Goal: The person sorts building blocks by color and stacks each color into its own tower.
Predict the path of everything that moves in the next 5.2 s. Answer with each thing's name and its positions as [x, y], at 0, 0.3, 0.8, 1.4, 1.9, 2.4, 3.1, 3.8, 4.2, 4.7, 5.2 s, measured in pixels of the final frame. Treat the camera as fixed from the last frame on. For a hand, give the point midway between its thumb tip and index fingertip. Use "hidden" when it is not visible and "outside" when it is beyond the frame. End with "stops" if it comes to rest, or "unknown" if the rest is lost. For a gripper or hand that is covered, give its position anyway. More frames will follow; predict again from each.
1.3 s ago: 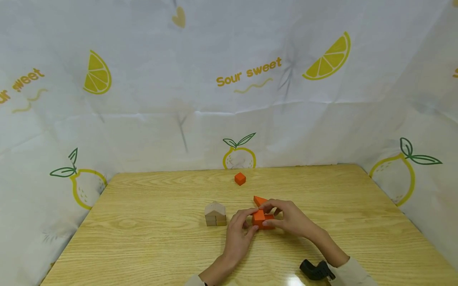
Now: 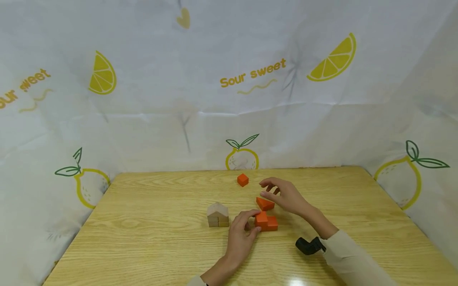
orange cube block: [243, 180] [243, 180] [243, 180] [243, 180] [243, 181] [245, 184] [246, 187] [248, 185] [255, 187] [266, 197] [272, 209]
right hand: [265, 191] [260, 187] [253, 184] [248, 182] [249, 182] [251, 183] [253, 186] [255, 185] [262, 188] [273, 197] [278, 209]

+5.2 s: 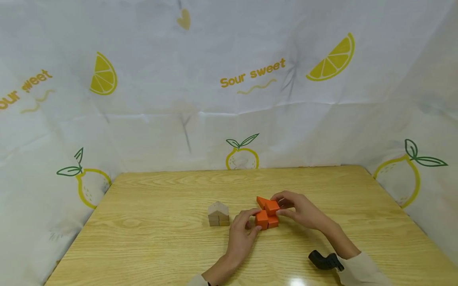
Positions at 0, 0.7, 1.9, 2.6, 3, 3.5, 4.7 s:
orange cube block: [272, 207] [273, 214] stops
right hand: [279, 208] [280, 215] [279, 217] [279, 217] [286, 204] [280, 205] [272, 202]

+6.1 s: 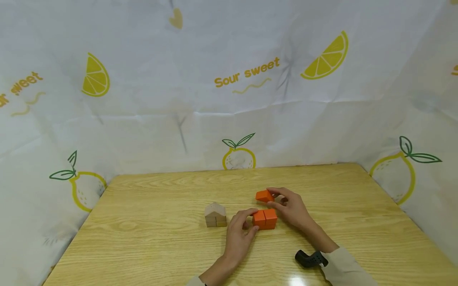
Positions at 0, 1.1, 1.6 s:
orange triangular block: [265, 196] [264, 209] [264, 211]
right hand: [273, 197] [275, 208] [273, 212]

